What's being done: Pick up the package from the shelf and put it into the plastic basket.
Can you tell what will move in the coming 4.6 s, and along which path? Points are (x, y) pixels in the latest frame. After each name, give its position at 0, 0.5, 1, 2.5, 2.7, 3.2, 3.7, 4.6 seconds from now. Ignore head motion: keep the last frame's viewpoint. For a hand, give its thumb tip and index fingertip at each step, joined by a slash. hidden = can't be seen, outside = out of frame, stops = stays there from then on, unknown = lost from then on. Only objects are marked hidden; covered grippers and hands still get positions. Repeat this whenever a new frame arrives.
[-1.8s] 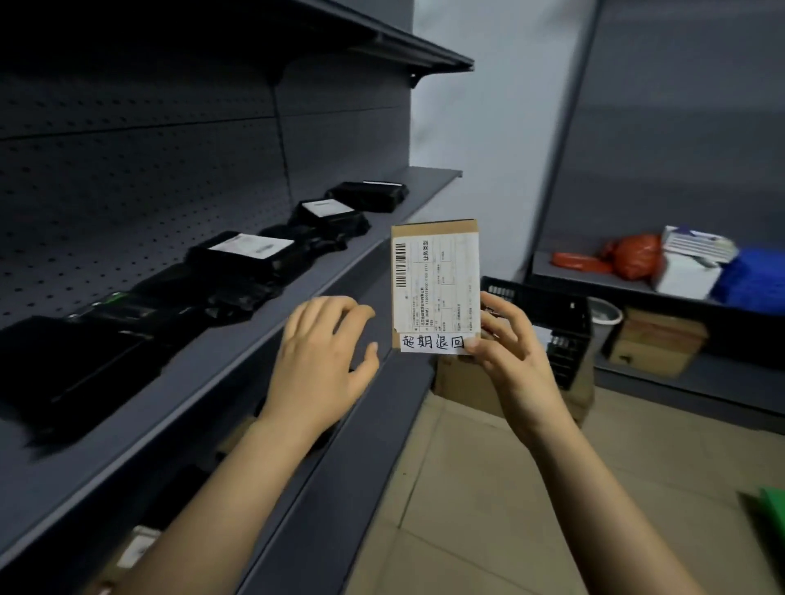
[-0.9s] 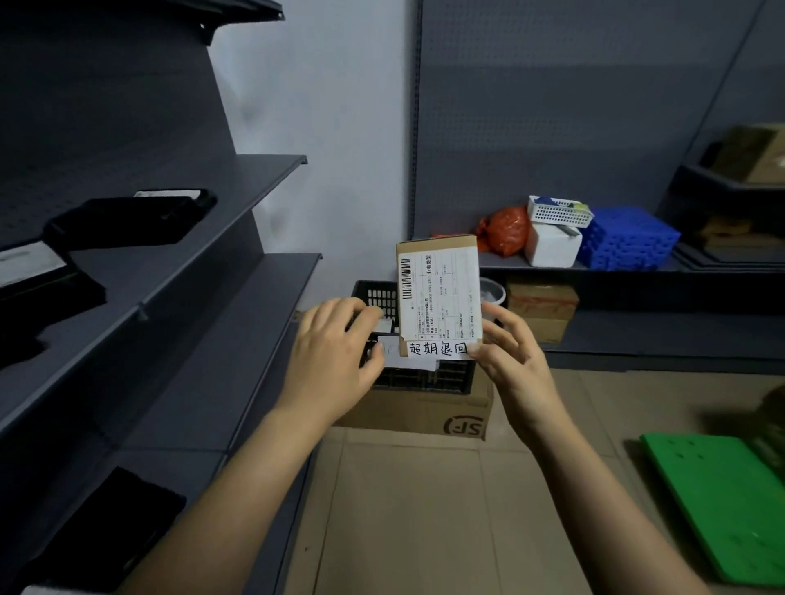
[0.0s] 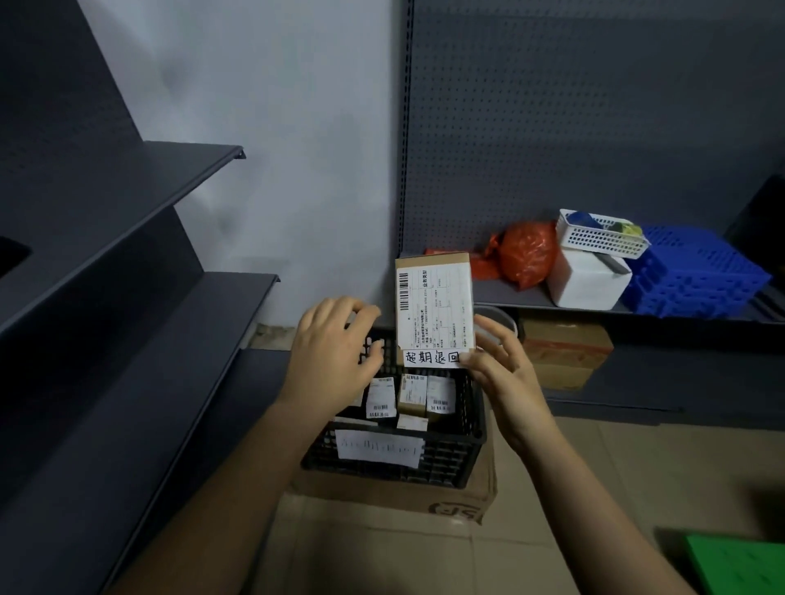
small brown cardboard box with white label: (434, 310) (414, 316) (399, 368) (383, 403) (383, 399) (383, 399) hidden hidden
left hand: (371, 344)/(373, 317) (363, 318)/(365, 300) (350, 352)/(351, 341) (361, 380)/(364, 373) (347, 358)/(350, 347) (223, 308)/(209, 303) outside unknown
right hand: (456, 357)/(469, 321) (427, 319)/(432, 298) (398, 348)/(402, 338) (382, 382)/(383, 373) (368, 352)/(366, 345) (242, 299)/(233, 286) outside unknown

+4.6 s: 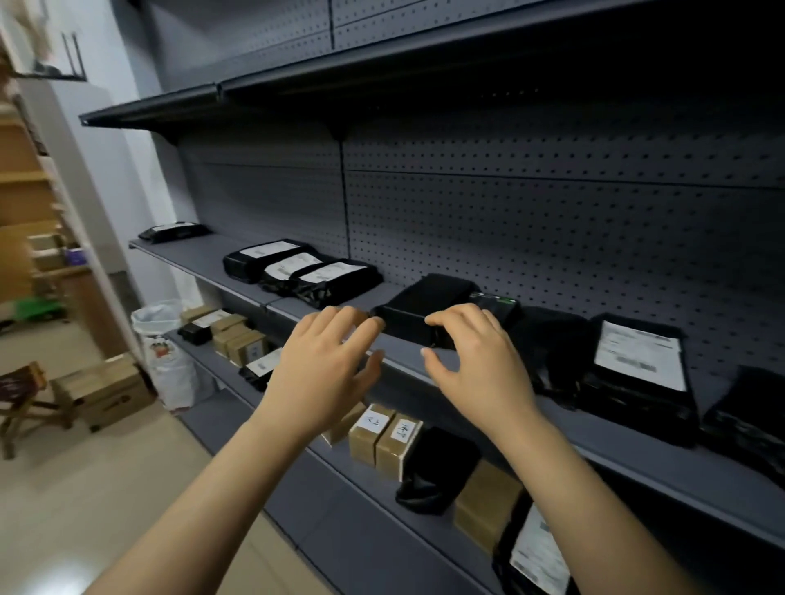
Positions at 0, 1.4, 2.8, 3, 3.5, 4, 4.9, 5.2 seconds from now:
boxy black plastic-wrapped package: (423, 307) (423, 301) (375, 281) (385, 290) (395, 298) (401, 240) (394, 245) (384, 282)
left hand: (374, 352)/(370, 326) (394, 316)/(408, 288) (352, 296)/(357, 268) (356, 310)/(357, 288) (368, 293)/(375, 283) (360, 281)/(363, 245) (354, 273)/(358, 239) (353, 286)/(358, 265)
right hand: (428, 351)/(430, 324) (409, 325)/(443, 304) (365, 303)/(379, 287) (372, 306)/(381, 292) (386, 301)/(399, 295) (383, 286)/(409, 256) (379, 284)/(403, 249) (372, 293)/(394, 273)

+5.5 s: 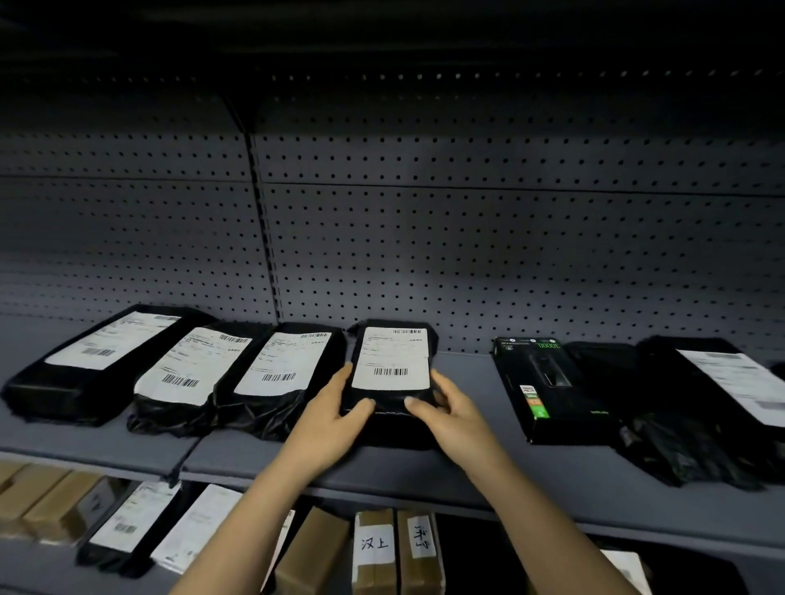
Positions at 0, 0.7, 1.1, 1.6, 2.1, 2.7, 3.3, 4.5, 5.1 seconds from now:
black retail box with green markings: (549, 388) (549, 388) (560, 393) (559, 381) (517, 369) (544, 385) (539, 378) (631, 251) outside
left hand: (371, 396)/(357, 353) (537, 408)/(534, 371) (549, 432)/(531, 390) (539, 436)/(518, 411) (517, 398)/(509, 361) (515, 427)/(495, 412) (510, 413)/(499, 393) (508, 348)/(513, 307) (656, 462)/(684, 421)
right hand: (405, 400)/(417, 364) (590, 432)/(590, 396) (582, 439)/(596, 391) (583, 416)/(586, 371) (523, 426)/(529, 377) (549, 429)/(548, 389) (564, 408)/(555, 399) (663, 360)/(634, 314) outside

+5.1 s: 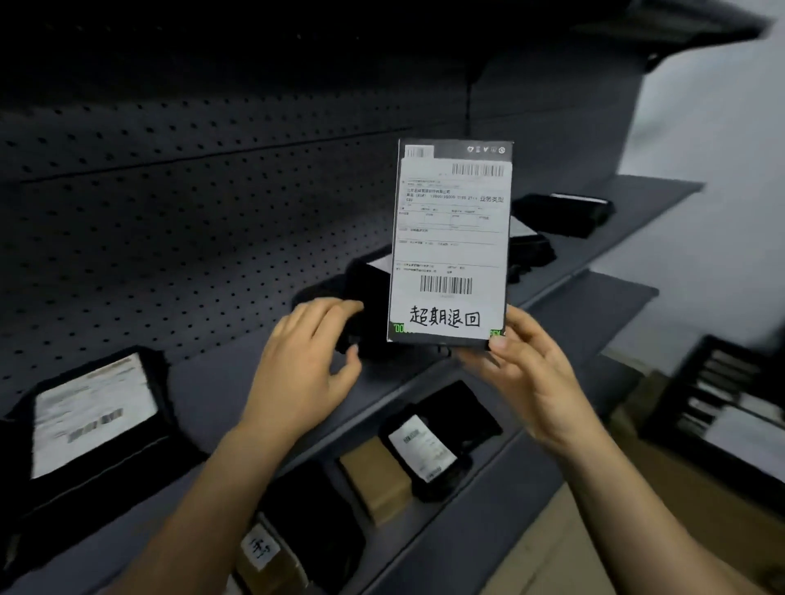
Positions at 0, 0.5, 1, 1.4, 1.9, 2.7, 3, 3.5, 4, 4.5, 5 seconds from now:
black retail box with green markings: (450, 242) (751, 456) outside outside outside outside outside (739, 364) (719, 381) (720, 383) (745, 356)
left hand: (352, 346)/(356, 307) (579, 480)/(596, 436) outside outside outside outside (754, 347)/(762, 339) (725, 383)/(713, 374) (704, 406)/(693, 391) (706, 402)/(707, 391) (721, 376)/(723, 367)
right hand: (481, 339)/(478, 310) outside/(778, 515) outside outside outside outside outside (743, 396)/(744, 398) (719, 409)/(725, 413) (724, 415)/(721, 404) (744, 376)/(740, 369)

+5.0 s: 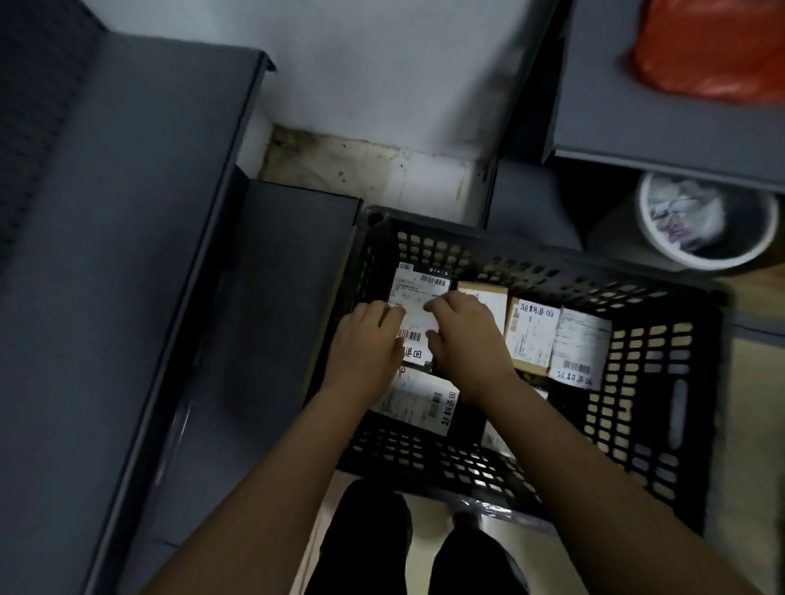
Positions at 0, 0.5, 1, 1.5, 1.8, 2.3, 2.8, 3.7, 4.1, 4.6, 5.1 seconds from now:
left hand: (395, 348)/(398, 319) outside unknown
right hand: (434, 331)/(429, 305) (72, 594)/(4, 567) unknown

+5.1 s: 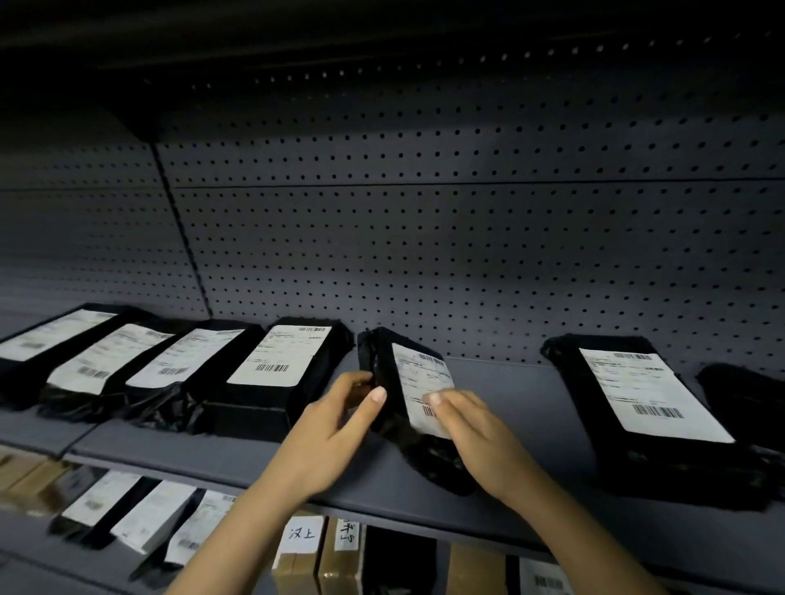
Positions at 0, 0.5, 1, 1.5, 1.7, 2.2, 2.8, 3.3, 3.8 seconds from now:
soft crinkled black mailer bag: (415, 402) (413, 416) (427, 344) (431, 310) (430, 311) (415, 388) (397, 398) (390, 399) (390, 399)
left hand: (381, 397)/(382, 383) (392, 446)/(383, 388) (414, 383)/(391, 337) (401, 363)/(379, 312) (399, 364)/(377, 312) (390, 401)/(378, 360) (406, 395)/(404, 364) (581, 411)/(580, 377) (667, 444)/(622, 400)
right hand: (431, 398)/(418, 409) (427, 431)/(446, 381) (445, 393)/(473, 327) (452, 376)/(489, 303) (449, 376)/(484, 307) (421, 405)/(432, 368) (444, 402)/(459, 372) (647, 432)/(664, 396) (714, 457)/(721, 423)

